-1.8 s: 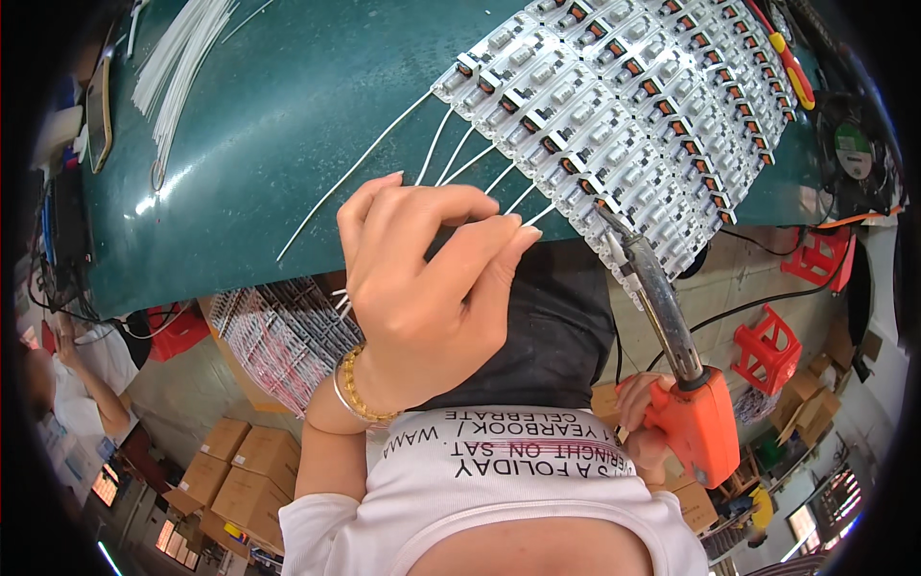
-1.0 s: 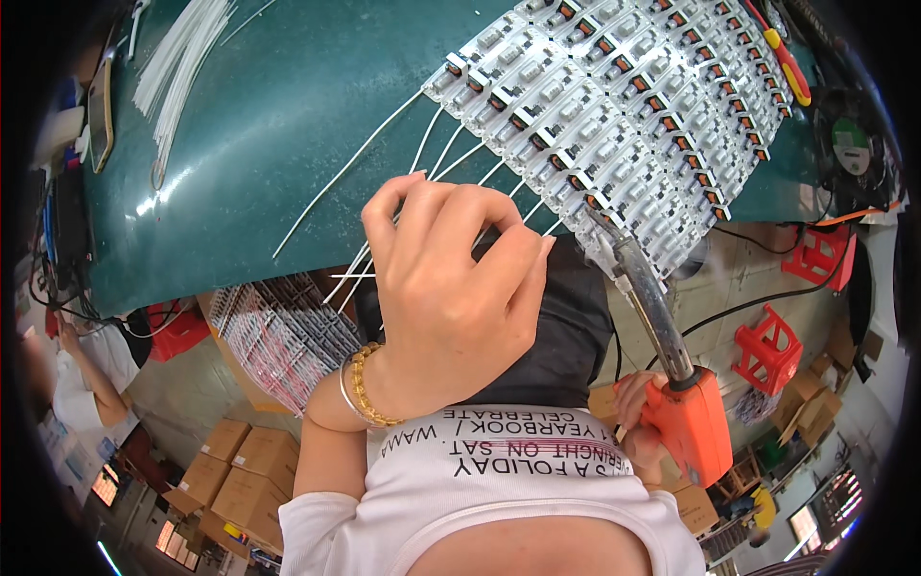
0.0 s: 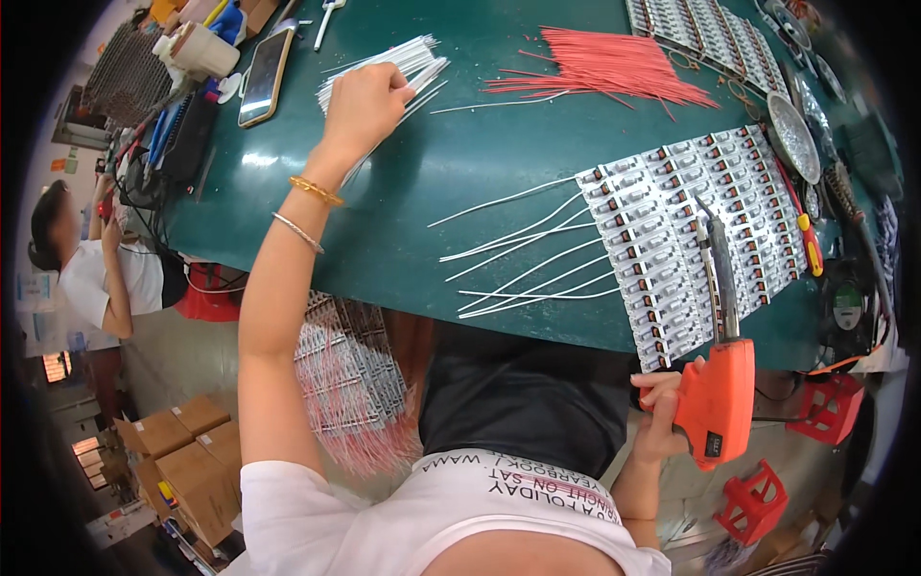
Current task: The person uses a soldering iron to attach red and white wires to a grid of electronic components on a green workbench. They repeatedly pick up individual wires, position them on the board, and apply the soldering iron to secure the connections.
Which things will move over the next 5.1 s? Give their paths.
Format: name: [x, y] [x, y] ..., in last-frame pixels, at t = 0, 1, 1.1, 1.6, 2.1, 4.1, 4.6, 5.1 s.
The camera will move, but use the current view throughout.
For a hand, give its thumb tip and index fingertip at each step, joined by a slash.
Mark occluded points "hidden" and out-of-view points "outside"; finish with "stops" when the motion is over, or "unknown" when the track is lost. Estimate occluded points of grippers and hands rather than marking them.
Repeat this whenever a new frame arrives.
orange soldering gun: [722, 360] [678, 453] [678, 452] [686, 455] [699, 473] hidden [738, 470] [665, 489]
small bunch of white wires: [399, 104] [589, 309] [590, 307] [590, 308] [586, 326] [573, 301] [587, 340] [588, 343]
left hand: [406, 90]/[398, 88] [582, 313]/[573, 317] [586, 312]/[577, 317] [584, 310]/[576, 315] [583, 333]/[574, 339] [570, 311]/[566, 309] [582, 342]/[573, 350] [580, 345]/[574, 352]
right hand: [667, 388]/[675, 368] [640, 500]/[647, 446] [637, 490]/[640, 449] [636, 506]/[650, 442] [649, 539]/[668, 466] unknown

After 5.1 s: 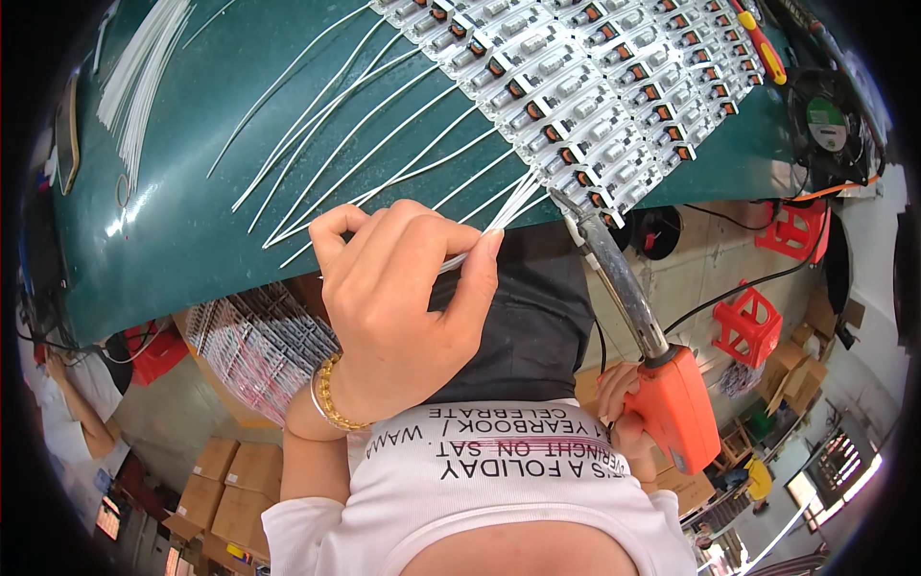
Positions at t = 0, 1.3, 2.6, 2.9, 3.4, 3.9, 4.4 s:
orange soldering gun: [661, 366] [676, 384] [686, 390] [726, 350] [740, 269] [732, 256] [664, 248]
small bunch of white wires: [488, 229] hidden [516, 267] [454, 277] stops
small bunch of red wires: hidden hidden hidden hidden hidden outside [312, 65]
right hand: [604, 415]/[621, 370] [626, 447]/[639, 369] [636, 454]/[650, 374] [674, 438]/[682, 325] [705, 354]/[700, 259] [702, 342]/[693, 250] [631, 365]/[601, 254]

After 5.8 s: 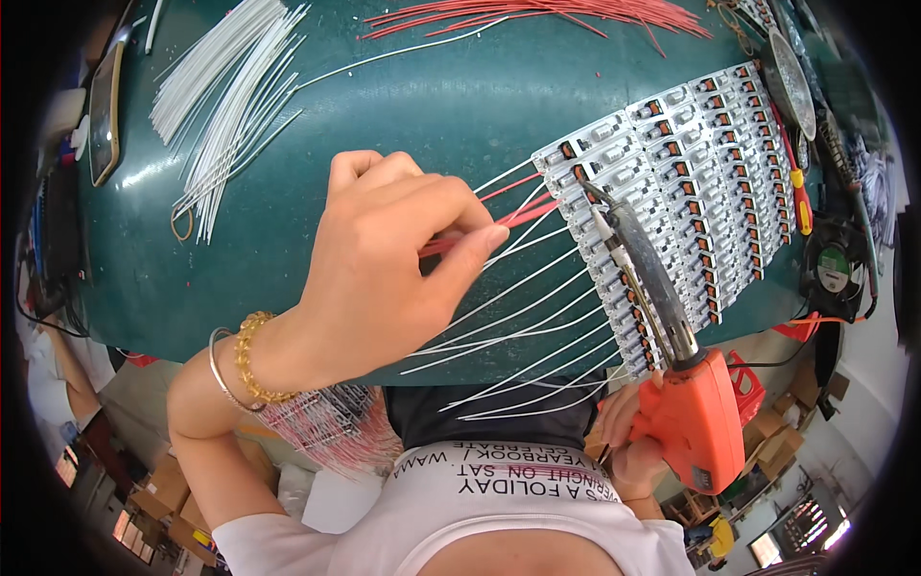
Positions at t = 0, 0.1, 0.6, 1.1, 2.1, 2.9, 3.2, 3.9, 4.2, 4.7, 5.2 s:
orange soldering gun: [685, 372] [682, 368] [675, 371] [689, 379] [679, 382] [661, 394] [670, 398] [667, 399] [651, 399] [682, 402] [673, 364]
small bunch of red wires: [482, 230] [480, 230] [481, 231] [488, 234] [493, 240] [502, 255] [502, 255] [522, 259] [525, 256] [529, 258] [526, 227]
left hand: [485, 234]/[472, 238] [486, 236]/[472, 239] [486, 231]/[469, 238] [490, 239]/[478, 241] [493, 241]/[484, 244] [500, 257]/[496, 258] [498, 255]/[492, 255] [516, 273]/[515, 279] [518, 276]/[520, 281] [519, 273]/[518, 276] [514, 206]/[504, 206]
right hand: [643, 464]/[643, 363] [633, 468]/[642, 372] [622, 447]/[625, 384] [640, 465]/[637, 362] [636, 465]/[635, 371] [604, 436]/[604, 429] [609, 441]/[606, 436] [613, 445]/[610, 453] [597, 454]/[614, 415] [634, 476]/[647, 384] [643, 467]/[643, 366]

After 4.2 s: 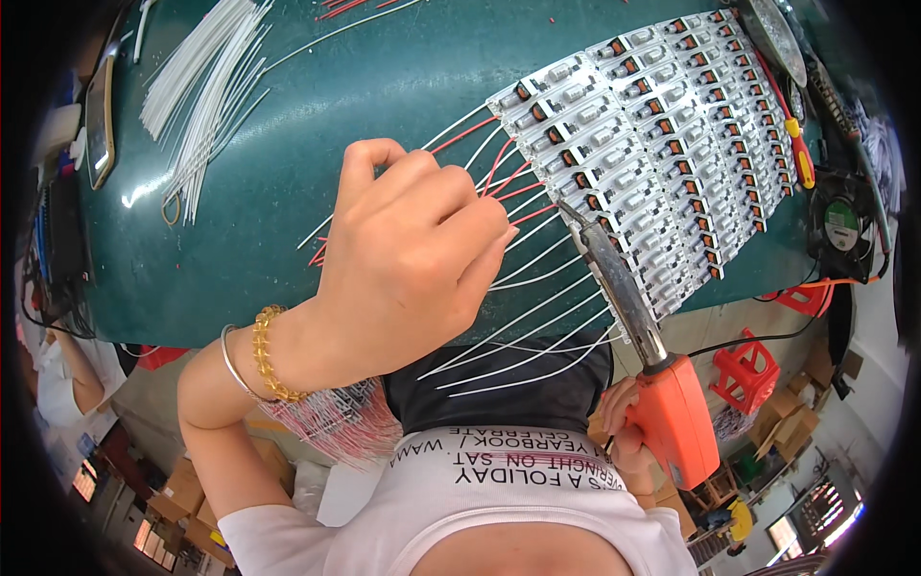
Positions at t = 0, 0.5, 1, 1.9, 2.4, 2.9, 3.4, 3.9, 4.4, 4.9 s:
orange soldering gun: [658, 373] [686, 369] [672, 326] [685, 339] [708, 345] [721, 368] [683, 382] [673, 386] [669, 379] [680, 386]
small bunch of red wires: [497, 210] [500, 211] [494, 180] [428, 196] stops
small bunch of red wires: hidden hidden hidden hidden outside [507, 164] [503, 249] [509, 252] [505, 249] [514, 248]
left hand: [491, 231]/[490, 233] [491, 228]/[486, 227] [481, 160]/[468, 159] [471, 104]/[463, 98] outside [504, 163]/[483, 163] [499, 248]/[487, 259] [503, 254]/[495, 260] stops
right hand: [603, 432]/[620, 391] [636, 451]/[647, 352] [644, 441]/[641, 330] [636, 432]/[648, 328] [651, 424]/[670, 338] [669, 445]/[674, 350] [644, 458]/[635, 402] [606, 432]/[621, 427] [617, 456]/[618, 402] [620, 439]/[627, 401]

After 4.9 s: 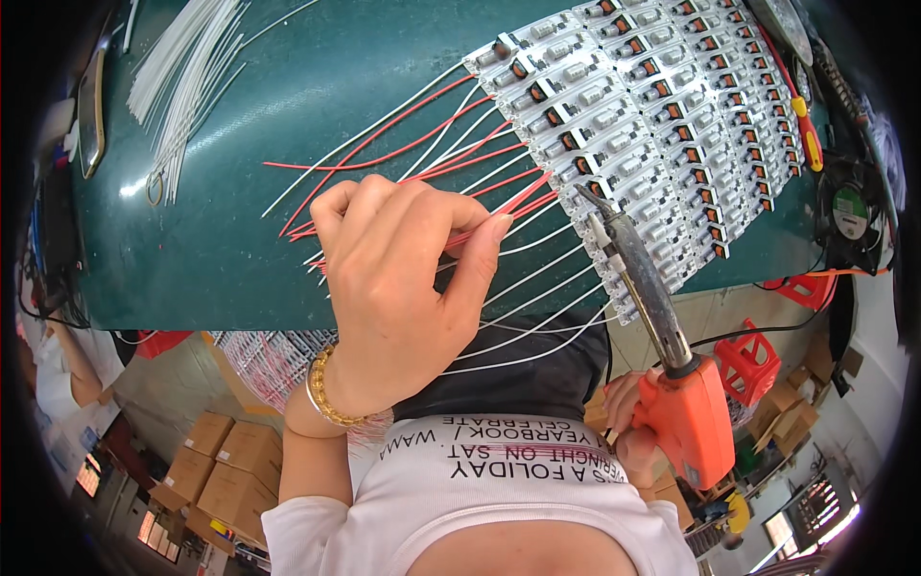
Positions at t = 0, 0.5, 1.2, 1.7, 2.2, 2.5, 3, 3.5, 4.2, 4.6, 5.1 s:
orange soldering gun: [681, 374] [674, 384] [666, 379] [733, 387] [874, 185] [765, 378] [670, 385] [677, 389] [668, 395] [678, 407] [668, 405]
small bunch of red wires: [492, 219] [503, 239] [502, 236] [499, 233] [415, 260] [500, 249] [523, 247] [525, 247] [538, 266] [545, 276] [556, 287]
left hand: [481, 222]/[471, 230] [492, 244]/[481, 246] [493, 241]/[482, 244] [479, 235]/[472, 243] [408, 257]/[408, 252] [498, 253]/[485, 263] [522, 248]/[508, 252] [514, 244]/[509, 250] unknown
right hand: [616, 430]/[624, 389] [610, 420]/[616, 424] [611, 423]/[612, 419] [678, 447]/[698, 359] [858, 215]/[833, 200] [713, 463]/[722, 361] [620, 429]/[616, 431] [622, 462]/[641, 376] [611, 436]/[619, 438] [629, 475]/[640, 397] [618, 449]/[629, 420]

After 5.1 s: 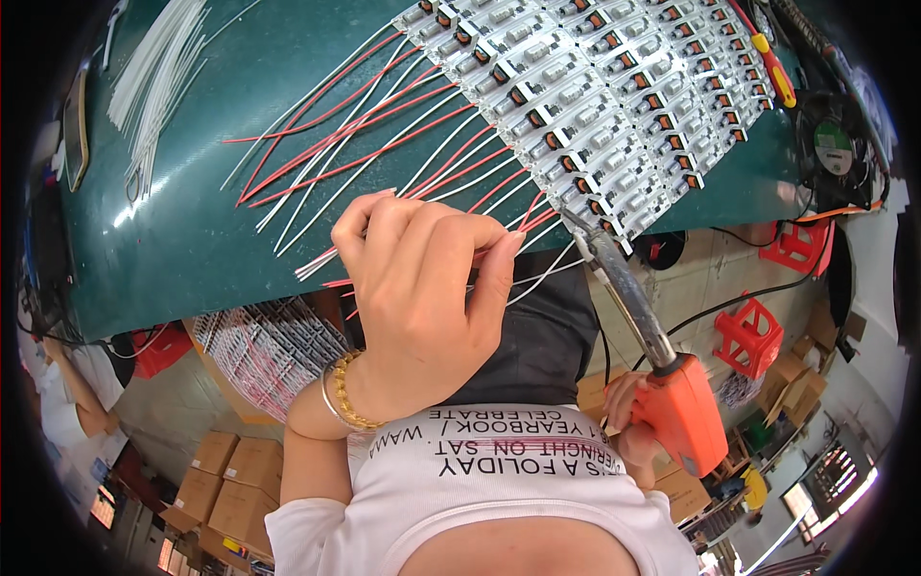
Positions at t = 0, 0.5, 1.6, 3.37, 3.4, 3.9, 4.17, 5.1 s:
orange soldering gun: [666, 372] [672, 374] [671, 386] [681, 384] [680, 383] [675, 388] [680, 389] [692, 400]
small bunch of red wires: [511, 235] [506, 237] hidden [535, 265] [537, 265] [532, 264] [532, 263] [546, 280]
right hand: [616, 423]/[626, 392] [615, 448]/[637, 361] [620, 455]/[638, 377] [656, 455]/[657, 373] [650, 454]/[651, 375] [621, 450]/[643, 382] [626, 451]/[649, 377] [650, 465]/[662, 383]

